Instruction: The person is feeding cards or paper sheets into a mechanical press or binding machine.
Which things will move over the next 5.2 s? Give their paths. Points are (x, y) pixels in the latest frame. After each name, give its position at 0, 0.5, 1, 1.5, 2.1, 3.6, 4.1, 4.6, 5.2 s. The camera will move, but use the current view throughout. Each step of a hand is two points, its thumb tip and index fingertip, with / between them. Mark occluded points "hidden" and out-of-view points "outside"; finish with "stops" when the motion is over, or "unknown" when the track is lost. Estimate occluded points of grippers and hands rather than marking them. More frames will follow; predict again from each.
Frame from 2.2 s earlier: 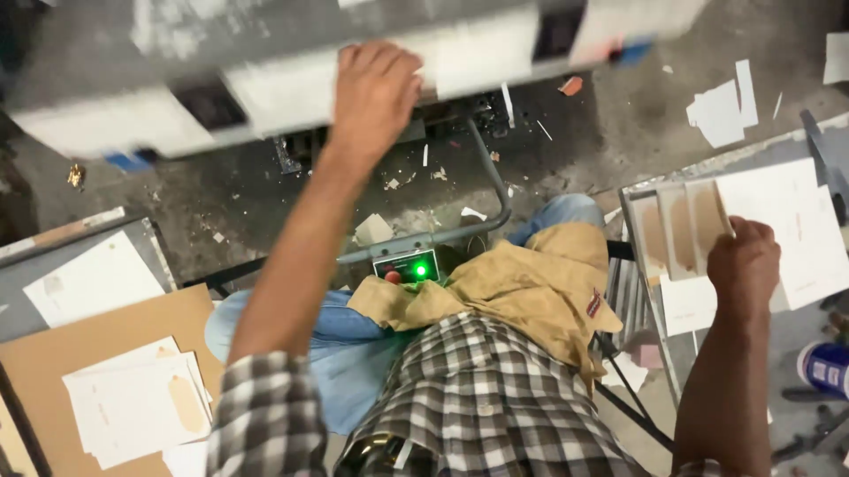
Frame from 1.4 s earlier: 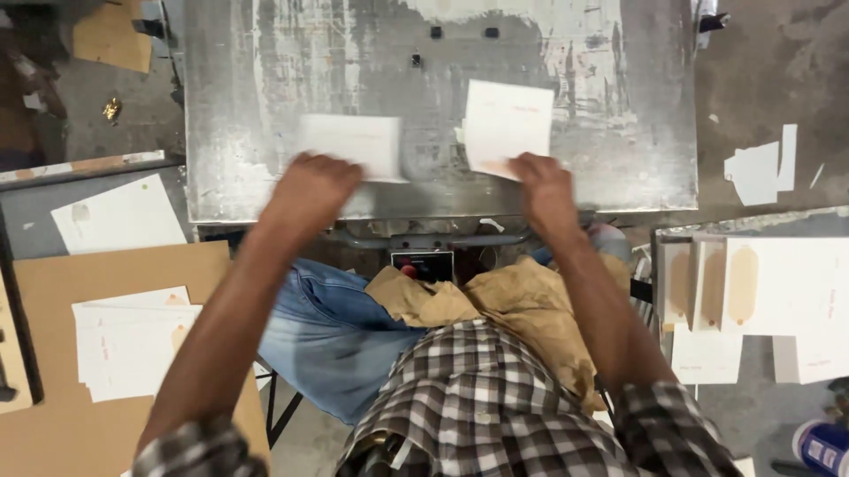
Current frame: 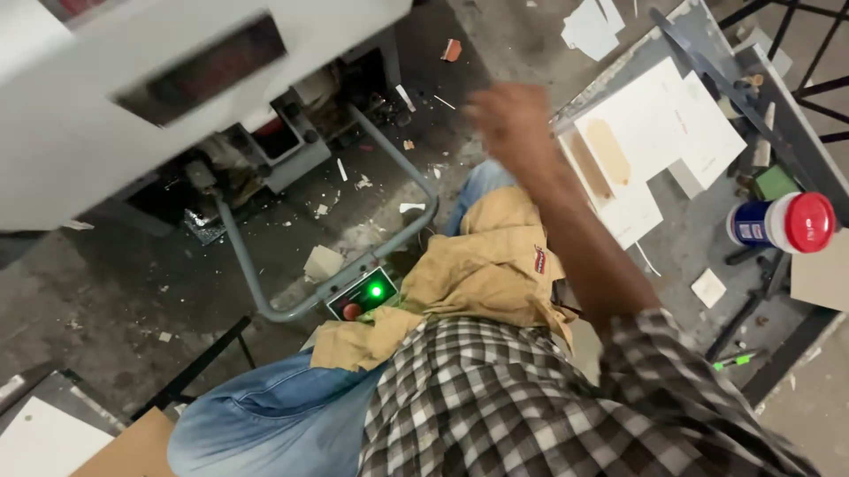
white printed card: hidden hidden hidden (193, 91) (253, 202) hidden hidden hidden outside
white printed card: (634, 122) (637, 119) (630, 124) (635, 121) (382, 86) hidden hidden hidden (212, 101)
right hand: (470, 116)/(474, 101) (597, 174)/(615, 145) (601, 168)/(605, 145) (631, 158)/(620, 146) (414, 147)/(399, 135) (459, 117)/(459, 109) (604, 164)/(625, 141) (606, 170)/(608, 152) (647, 154)/(637, 146)

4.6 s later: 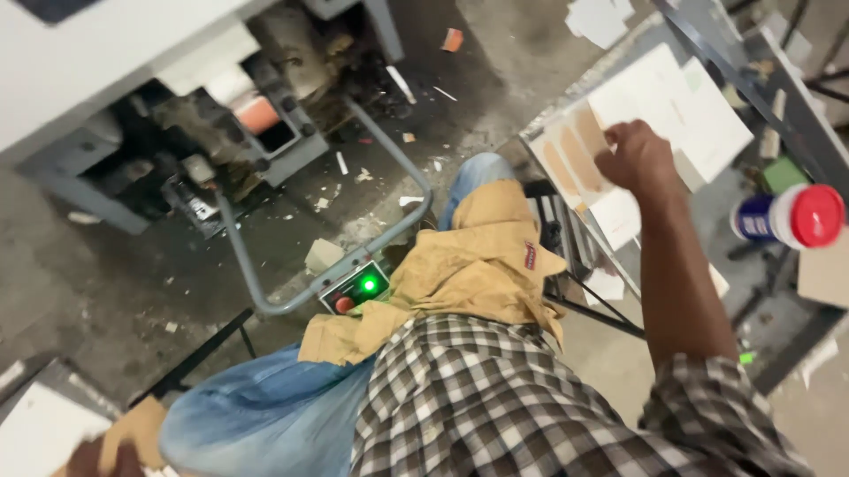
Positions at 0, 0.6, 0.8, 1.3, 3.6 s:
white printed card: hidden (202, 92) (249, 137) (206, 275) hidden
white printed card: (639, 106) (645, 102) (622, 81) (308, 150) hidden
white printed card: hidden hidden hidden (585, 131) (650, 105)
right hand: (607, 156)/(609, 137) (649, 139)/(640, 131) (627, 126)/(618, 115) (340, 191)/(322, 182) (618, 153)/(618, 133)

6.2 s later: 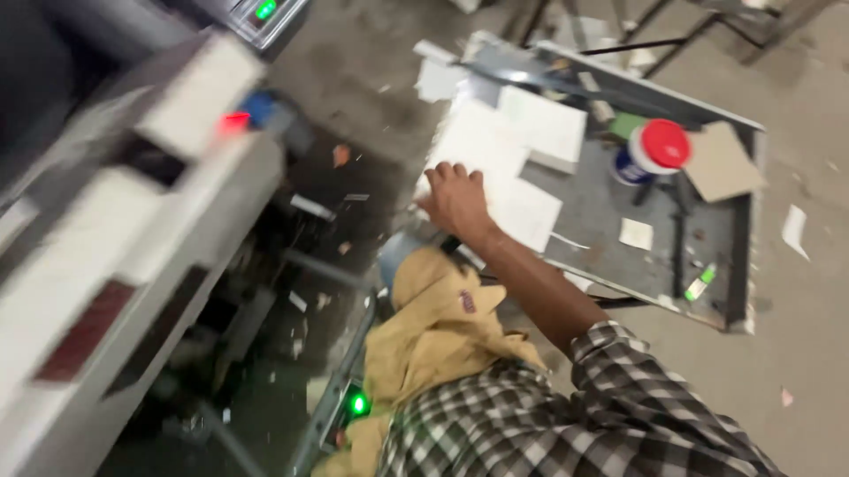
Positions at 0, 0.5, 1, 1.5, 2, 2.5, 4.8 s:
white printed card: hidden hidden hidden hidden (188, 350) outside hidden
white printed card: (475, 152) (476, 153) (454, 131) (460, 152) (234, 221) (136, 376) hidden
white printed card: hidden hidden hidden hidden (429, 214) (429, 214) (471, 154)
right hand: (418, 200)/(427, 178) (450, 200)/(447, 175) (458, 176)/(450, 166) (476, 155)/(479, 147) (325, 220)/(313, 223) (217, 358)/(197, 365) (464, 198)/(463, 172)

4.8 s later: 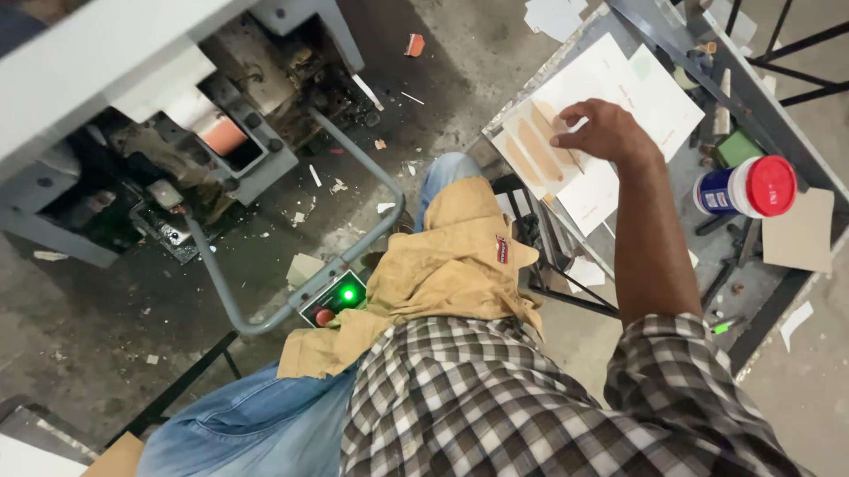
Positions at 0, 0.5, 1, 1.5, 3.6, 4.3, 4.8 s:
white printed card: hidden (88, 125) (204, 192) (48, 439) hidden outside outside
white printed card: (594, 95) (562, 99) (415, 58) (203, 188) hidden (148, 187) (205, 223)
white printed card: hidden hidden (552, 122) (552, 122) (589, 97) (576, 113) (288, 109)
left hand: (104, 460)/(91, 445) (202, 190)/(186, 170) (249, 231)/(247, 222) (125, 465)/(125, 445) outside/(114, 454) (237, 218)/(210, 195) (234, 260)/(234, 253)
right hand: (556, 143)/(565, 118) (579, 124)/(577, 121) (471, 99)/(469, 113) (278, 205)/(255, 202) (545, 147)/(558, 117) (593, 132)/(600, 127) (372, 139)/(356, 131)

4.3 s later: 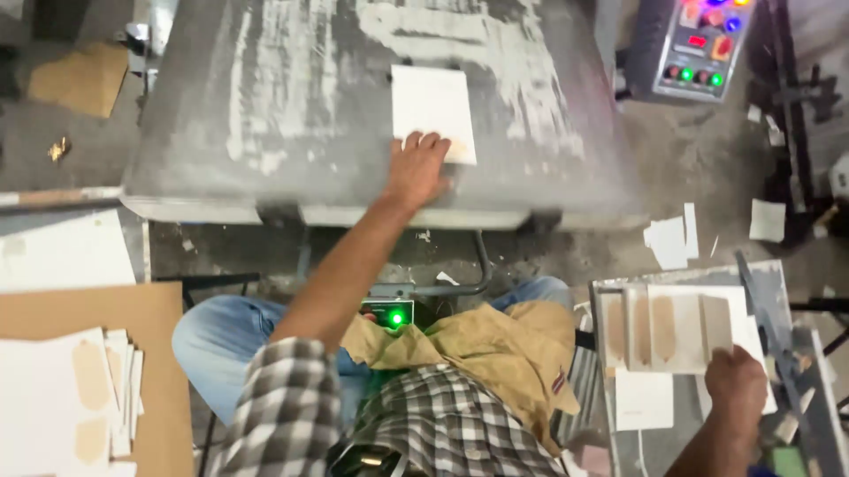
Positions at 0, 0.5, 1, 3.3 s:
white printed card: (432, 113) (430, 164) (42, 266) (44, 321)
white printed card: (723, 326) (565, 150) (452, 148) hidden
left hand: (446, 178)/(446, 149) (412, 201)/(416, 196) (27, 321)/(44, 308) (292, 204)/(293, 185)
right hand: (719, 350)/(724, 351) (581, 213)/(574, 198) (470, 196)/(458, 182) (702, 274)/(700, 275)

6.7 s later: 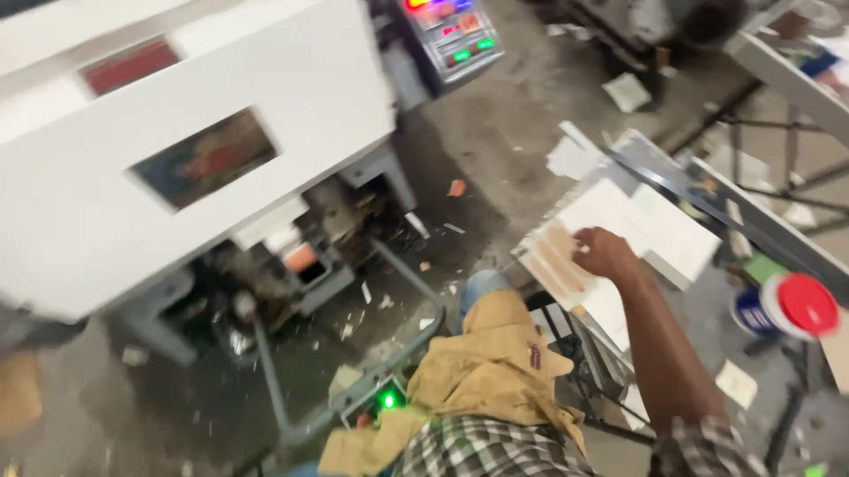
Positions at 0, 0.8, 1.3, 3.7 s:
white printed card: hidden (273, 290) (197, 410) hidden
white printed card: (597, 225) (578, 223) (313, 294) hidden
white printed card: hidden hidden (555, 256) (581, 234)
right hand: (576, 254)/(577, 235) (584, 247)/(578, 237) (359, 317)/(337, 315) (571, 273)/(571, 253)

